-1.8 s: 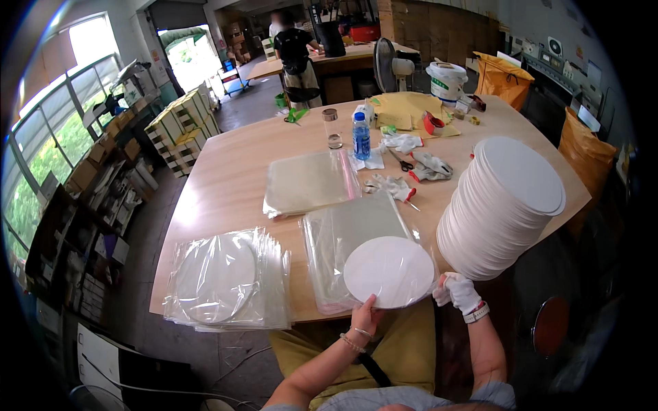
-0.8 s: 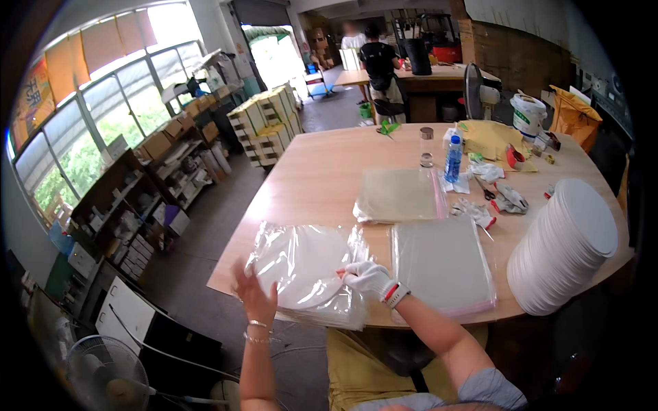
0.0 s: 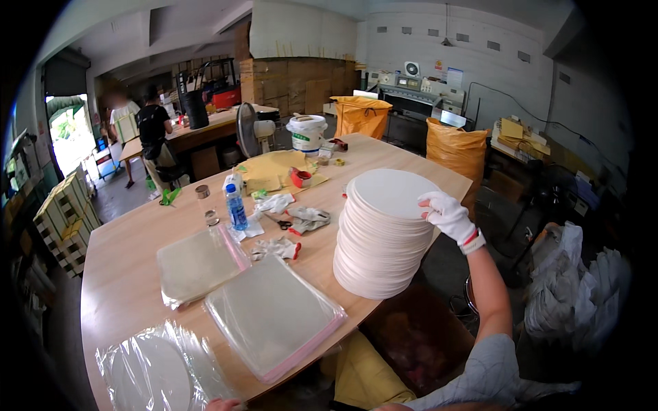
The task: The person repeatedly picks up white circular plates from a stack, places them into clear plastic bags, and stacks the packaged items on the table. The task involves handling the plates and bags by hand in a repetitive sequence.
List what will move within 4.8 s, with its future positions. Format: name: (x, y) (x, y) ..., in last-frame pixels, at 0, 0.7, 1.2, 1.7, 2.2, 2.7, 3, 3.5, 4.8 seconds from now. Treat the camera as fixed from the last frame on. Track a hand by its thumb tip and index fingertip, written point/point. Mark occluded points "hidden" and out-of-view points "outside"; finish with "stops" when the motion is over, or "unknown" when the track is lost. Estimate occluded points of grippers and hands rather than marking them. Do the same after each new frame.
white round plate: (398, 193) (400, 189) (360, 279) (278, 313) (323, 288) (337, 367) (344, 366) (325, 347) (284, 321)
left hand: (235, 408)/(230, 401) (330, 359)/(328, 348) (321, 308)/(322, 299) (251, 333)/(243, 327) (262, 345)/(261, 337) (268, 339)/(266, 339) (272, 333)/(268, 334) (261, 351)/(258, 348) (308, 385)/(304, 378)
right hand: (431, 215)/(425, 207) (438, 211)/(433, 207) (406, 324)/(405, 310) (318, 299)/(312, 287) (368, 299)/(362, 292) (382, 356)/(372, 355) (387, 358)/(377, 357) (367, 354)/(361, 352) (330, 355)/(321, 358)

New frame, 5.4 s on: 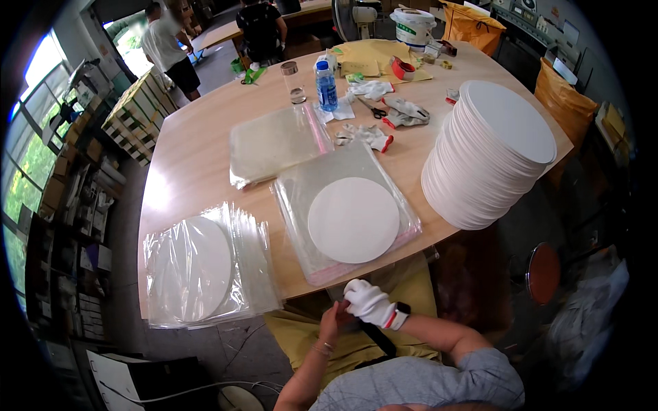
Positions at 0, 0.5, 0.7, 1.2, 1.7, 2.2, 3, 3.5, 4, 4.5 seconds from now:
white round plate: (353, 220) (353, 220) (353, 220) (353, 220) (359, 235) (356, 236) (357, 237) (356, 237) (346, 218) (186, 259)
clear plastic bag: (344, 214) (355, 209) (357, 209) (366, 205) (356, 208) (347, 209) (352, 216) (351, 218) (344, 213) (186, 262)
left hand: (334, 300)/(348, 300) (331, 301)/(346, 300) (323, 303)/(339, 303) (336, 300)/(338, 291) (318, 283)/(321, 292) (318, 281)/(315, 285) (348, 301)/(350, 300) (340, 280)/(341, 278) (330, 251)/(325, 246) (178, 306)/(164, 298)
right hand: (351, 303)/(352, 298) (513, 285)/(516, 281) (446, 268)/(451, 245) (424, 255)/(422, 253) (424, 239)/(426, 241) (416, 243)/(421, 242) (432, 246)/(429, 251) (420, 252)/(421, 254) (412, 229)/(407, 216) (253, 249)/(241, 240)

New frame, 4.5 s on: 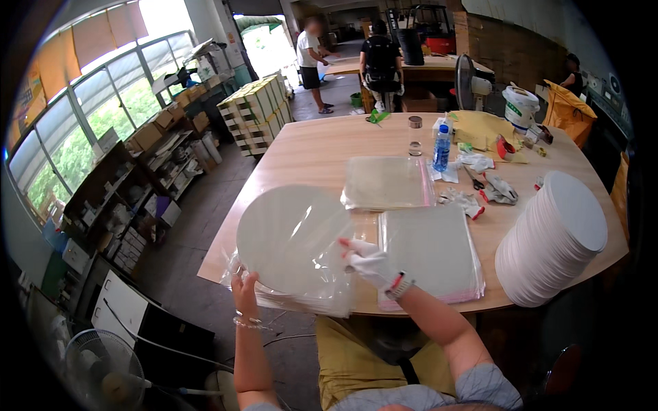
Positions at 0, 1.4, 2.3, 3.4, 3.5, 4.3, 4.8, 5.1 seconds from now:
white round plate: (577, 210) (578, 207) (584, 203) (430, 257) (431, 259) (472, 328) (441, 334) (457, 308)
left hand: (260, 277)/(249, 265) (343, 290)/(344, 272) (418, 314)/(419, 304) (391, 268)/(389, 254) (392, 268)/(389, 254) (404, 281)/(403, 279) (420, 288)/(416, 288) (404, 290)/(401, 291)
right hand: (352, 257)/(343, 247) (592, 248)/(587, 235) (599, 245)/(599, 239) (470, 271)/(473, 264) (472, 272)/(474, 265) (505, 347)/(500, 342) (470, 353)/(466, 350) (471, 340)/(473, 334)

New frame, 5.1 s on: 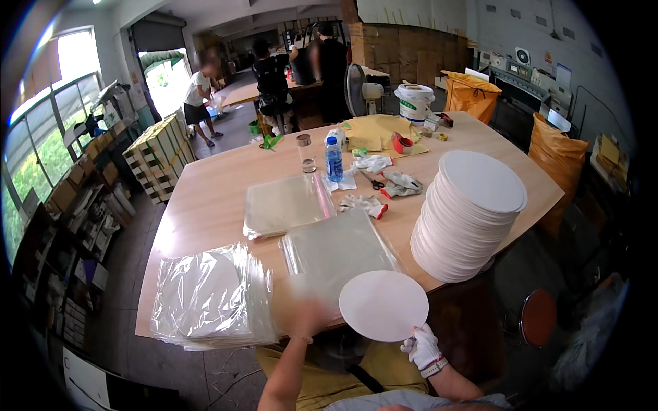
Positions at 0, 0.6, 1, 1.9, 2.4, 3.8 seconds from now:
white round plate: (383, 305) (369, 293) (348, 270) (346, 270) (346, 270) (352, 280)
left hand: (326, 303)/(324, 304) (373, 310)/(371, 304) (367, 331)/(369, 328) (326, 340)/(339, 343) (317, 345)/(330, 345) (318, 340)/(321, 340)
right hand: (413, 328)/(412, 323) (402, 322)/(402, 316) (376, 308)/(371, 306) (371, 318)/(372, 316) (389, 320)/(390, 319) (410, 305)/(410, 303)

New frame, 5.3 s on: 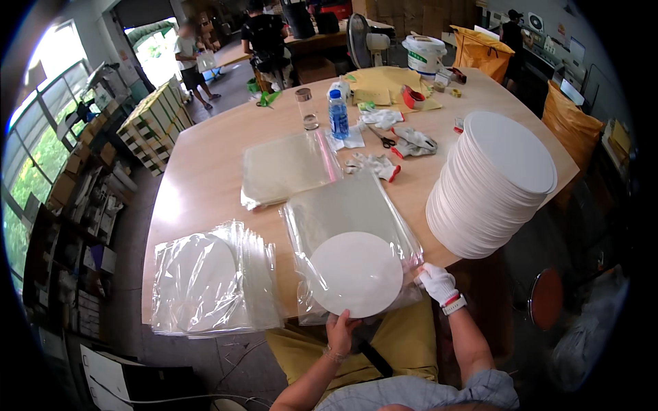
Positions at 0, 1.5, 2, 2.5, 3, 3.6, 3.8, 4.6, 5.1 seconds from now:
white round plate: (355, 274) (196, 281) stops
clear plastic bag: (352, 259) (203, 279) stops
white round plate: (512, 151) (512, 151) (511, 150) (518, 145) (427, 232) (353, 248) (374, 249) (381, 310) (376, 259)
clear plastic bag: hidden (352, 243) (352, 243) (352, 243) (352, 243) (352, 243) (352, 243) (341, 236) (334, 236)
left hand: (346, 310)/(347, 304) (197, 296)/(180, 279) (221, 317)/(207, 296) (364, 317)/(369, 304) (374, 261)/(377, 246) (317, 263)/(308, 248) (328, 262)/(316, 242) (343, 263)/(337, 259) (330, 258)/(331, 255)
right hand: (420, 271)/(419, 271) (513, 212)/(511, 206) (537, 190)/(531, 179) (546, 187)/(545, 185) (468, 280)/(472, 264) (403, 253)/(401, 238) (430, 253)/(428, 251) (430, 306)/(422, 306) (411, 287)/(412, 281)

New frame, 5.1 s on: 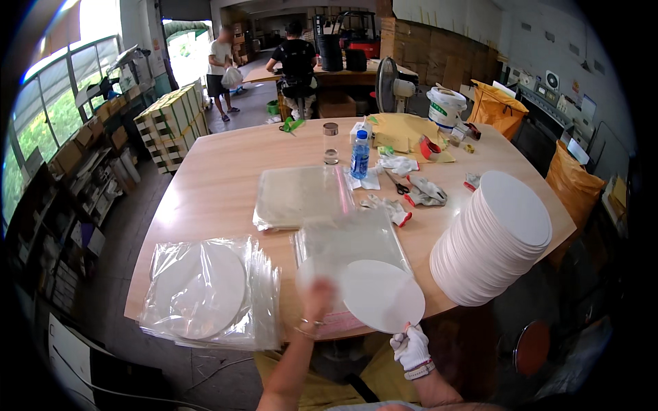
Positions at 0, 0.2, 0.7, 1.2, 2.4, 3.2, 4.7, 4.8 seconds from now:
white round plate: (382, 296) (376, 290) (369, 290) (363, 279) (363, 279) (363, 279) (369, 292) (368, 292)
clear plastic bag: (352, 269) (346, 269) (355, 275) (360, 270) (355, 271) (362, 273) (373, 269) (372, 269)
left hand: (332, 290)/(332, 287) (350, 297)/(347, 290) (369, 342)/(373, 339) (345, 347)/(347, 341) (322, 347)/(334, 350) (311, 354)/(326, 358) (310, 333)/(311, 342) (309, 331)/(309, 339)
right hand: (407, 326)/(409, 321) (402, 320)/(403, 315) (388, 326)/(385, 325) (389, 334)/(378, 330) (409, 310)/(407, 306) (484, 362)/(486, 353) (413, 309)/(416, 314) (410, 310)/(415, 314)

